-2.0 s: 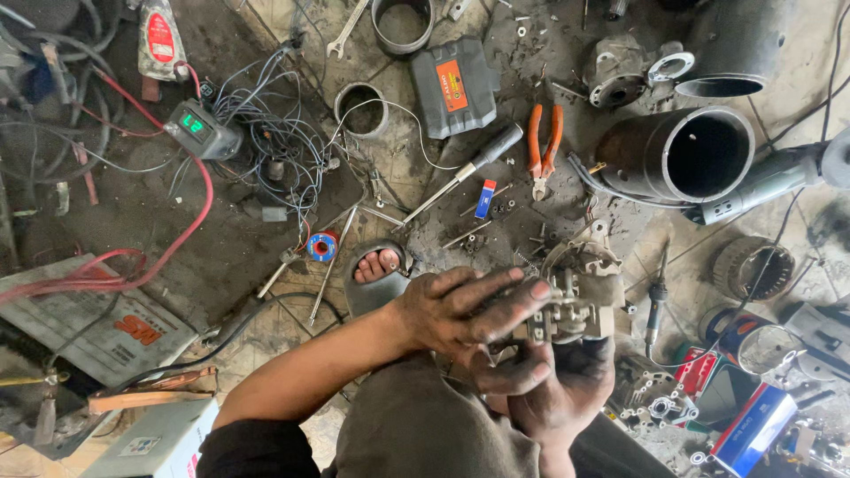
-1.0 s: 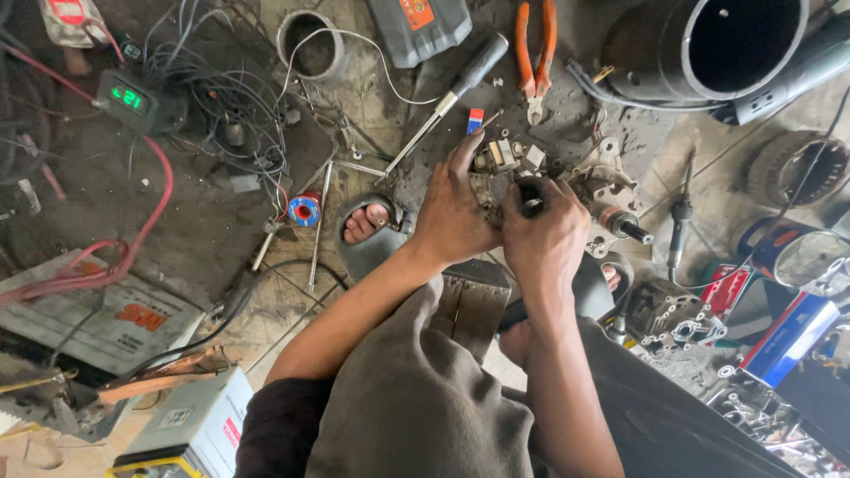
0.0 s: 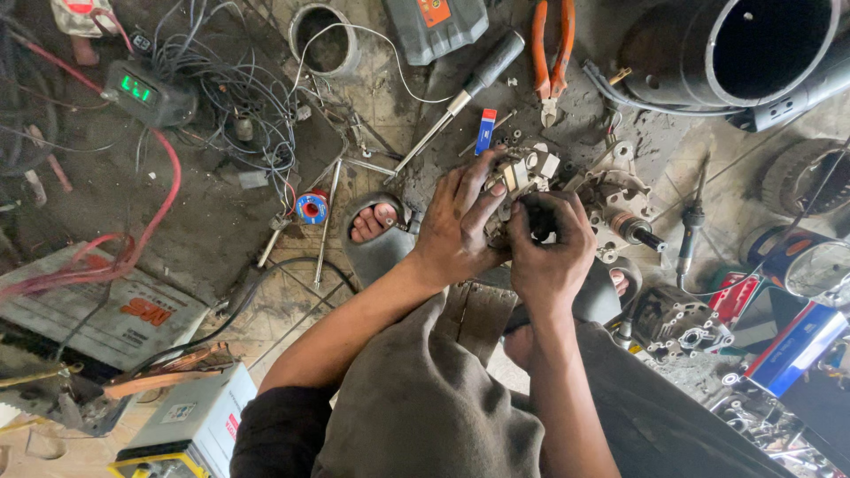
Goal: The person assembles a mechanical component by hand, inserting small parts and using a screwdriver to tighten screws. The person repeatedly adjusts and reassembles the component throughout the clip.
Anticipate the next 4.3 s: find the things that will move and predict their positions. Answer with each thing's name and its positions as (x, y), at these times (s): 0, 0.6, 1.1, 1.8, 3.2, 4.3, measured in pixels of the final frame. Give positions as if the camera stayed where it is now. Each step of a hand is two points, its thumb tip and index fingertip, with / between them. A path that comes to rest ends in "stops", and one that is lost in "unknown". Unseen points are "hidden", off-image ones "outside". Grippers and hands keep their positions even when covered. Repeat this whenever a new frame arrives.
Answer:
metal alternator rectifier and brush holder assembly: (521, 190) (524, 193) (524, 197) (531, 204) (539, 206) (541, 209)
left hand: (516, 232)/(500, 186) (502, 222)/(513, 215) (509, 236)/(520, 231) (515, 241)/(525, 242) (519, 260)/(527, 263) (516, 266)/(529, 275)
right hand: (518, 208)/(527, 203) (530, 215)/(535, 203) (529, 221)/(535, 211) (526, 224)/(535, 220) (524, 242)/(541, 230) (540, 243)/(555, 234)

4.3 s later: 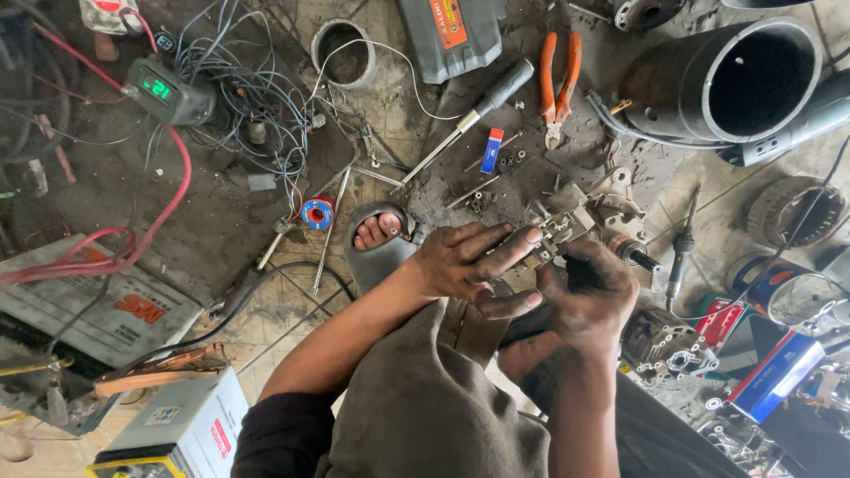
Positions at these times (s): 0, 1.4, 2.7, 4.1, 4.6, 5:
metal alternator rectifier and brush holder assembly: (552, 231) (448, 178) stops
thin metal wire pin: hidden (514, 237) hidden hidden (517, 217) (628, 285)
left hand: (523, 284)/(538, 295) (507, 244)/(501, 223) (500, 238)/(500, 223) (480, 222)/(477, 218) (511, 223)/(504, 207) (624, 299)/(618, 255)
right hand: (548, 263)/(563, 255) (507, 252)/(517, 244) (518, 249)/(522, 246) (502, 237)/(494, 241) (525, 225)/(516, 223) (635, 306)/(625, 259)

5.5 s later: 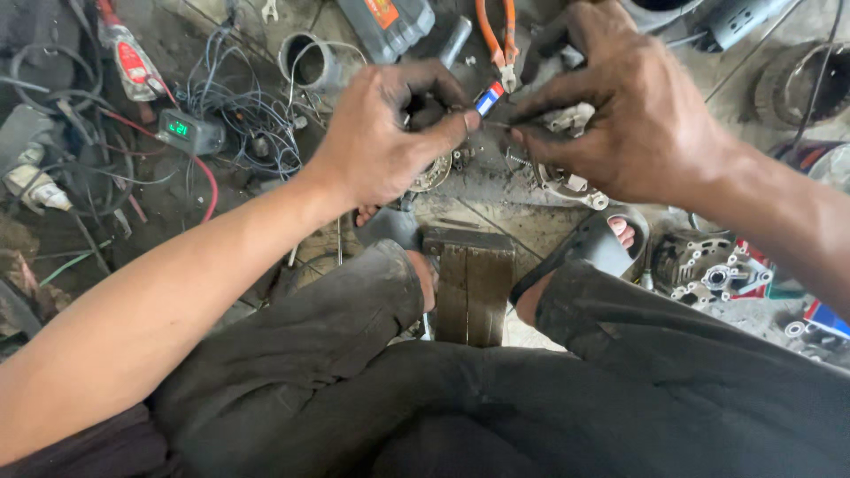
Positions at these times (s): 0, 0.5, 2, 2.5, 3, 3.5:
thin metal wire pin: (494, 125) (501, 141) (510, 159) (511, 142) (505, 142) (504, 137)
left hand: (474, 123)/(460, 118) (490, 138)/(481, 122) (498, 169)/(498, 147) (491, 141)/(480, 131) (492, 148)/(489, 120) (486, 143)/(482, 113)
right hand: (518, 141)/(510, 107) (520, 187)/(517, 138) (511, 175)/(514, 148) (525, 153)/(544, 131) (505, 162)/(504, 132) (522, 146)/(522, 123)

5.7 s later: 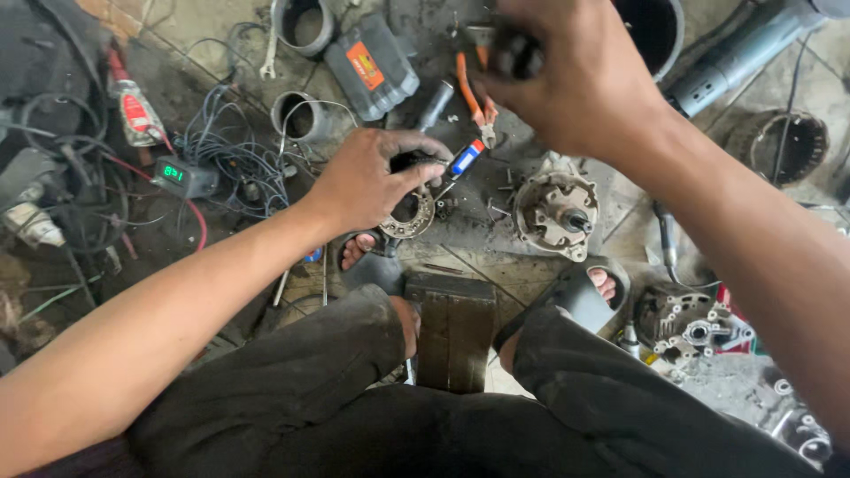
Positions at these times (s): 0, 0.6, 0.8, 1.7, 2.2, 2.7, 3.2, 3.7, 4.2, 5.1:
metal alternator rectifier and brush holder assembly: (408, 210) (408, 210) (408, 210) (408, 210) (408, 210) (408, 210) (410, 196) (417, 212) (436, 228) (440, 214)
thin metal wire pin: (448, 173) (472, 180) (479, 184) (479, 177) (473, 183) (488, 148) (482, 149) (446, 220) (450, 245) (449, 232)
left hand: (441, 173)/(443, 163) (458, 197)/(457, 166) (460, 195)/(459, 165) (456, 190)/(454, 167) (461, 186)/(462, 180) (385, 195)/(399, 156) (394, 204)/(406, 158) (398, 228)/(394, 161) (431, 260)/(411, 169) (445, 258)/(417, 160)
right hand: (483, 91)/(505, 64) (503, 197)/(500, 166) (505, 193)/(506, 169) (510, 184)/(518, 159) (477, 195)/(486, 179) (496, 157)/(505, 136) (486, 159)/(496, 140) (467, 227)/(474, 214) (471, 261)/(482, 245) (466, 260)/(466, 237)

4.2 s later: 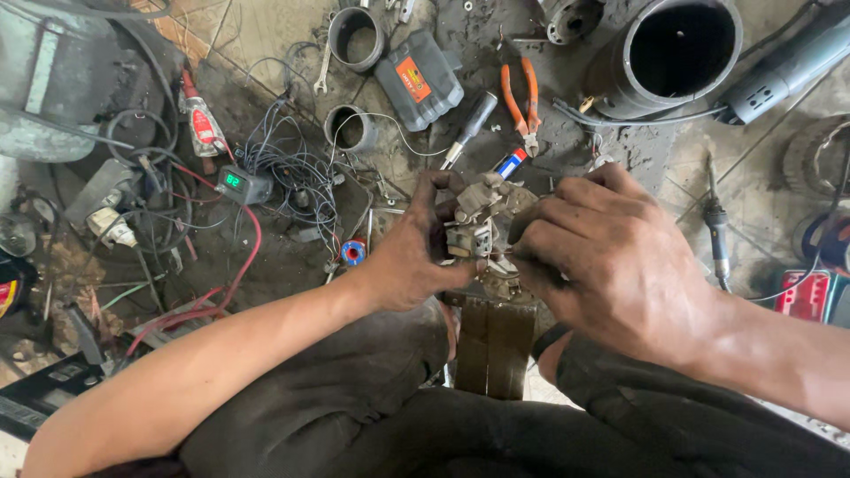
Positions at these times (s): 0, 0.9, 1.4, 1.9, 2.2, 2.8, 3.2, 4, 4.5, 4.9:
metal alternator rectifier and brush holder assembly: (491, 236) (499, 223) (513, 236) (514, 243) (514, 234) (518, 225) stops
thin metal wire pin: (505, 252) (505, 241) (563, 233) (594, 206) (541, 268) hidden hidden (523, 235) stops
left hand: (482, 268)/(465, 180) (497, 266)/(472, 172) (483, 254)/(460, 161) (485, 246)/(482, 170) (484, 248)/(473, 156) (496, 262)/(471, 166) stops
right hand: (525, 270)/(538, 254) (520, 268)/(522, 246) (580, 246)/(597, 237) (624, 215)/(618, 201) (579, 297)/(568, 256) (551, 335)/(545, 275) (545, 310)/(540, 265) (532, 316)/(534, 258) (537, 329)/(528, 263) (545, 328)/(532, 261)

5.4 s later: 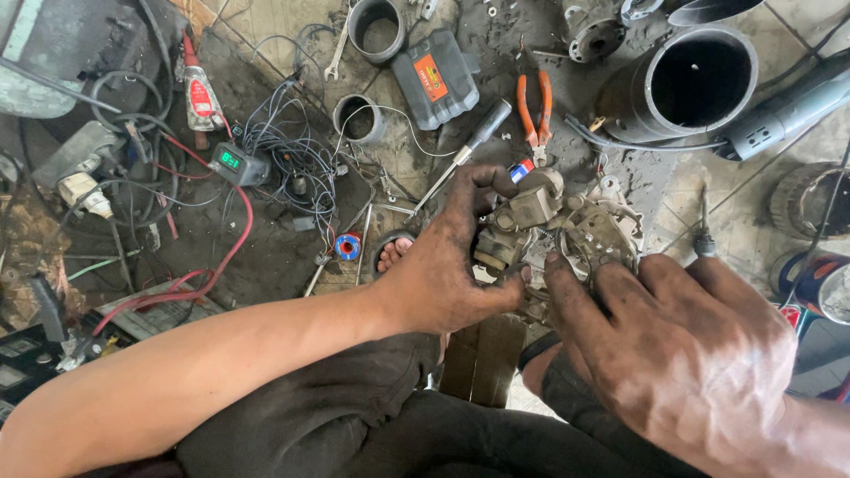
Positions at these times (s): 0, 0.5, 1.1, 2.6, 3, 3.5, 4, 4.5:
metal alternator rectifier and brush holder assembly: (551, 235) (552, 234) (555, 235) (555, 258) (547, 212) (555, 210) (561, 216) (562, 219)
left hand: (522, 281)/(509, 170) (528, 283)/(514, 167) (530, 283)/(520, 174) (566, 324)/(559, 211) (558, 257)/(550, 170) (565, 255)/(563, 163) (562, 269)/(565, 168) (566, 271)/(569, 173)
right hand: (555, 328)/(559, 262) (533, 351)/(562, 262) (565, 309)/(581, 255) (587, 311)/(586, 278) (569, 240)/(570, 225) (573, 235)/(578, 223) (577, 235)/(587, 228) (581, 237)/(586, 225)

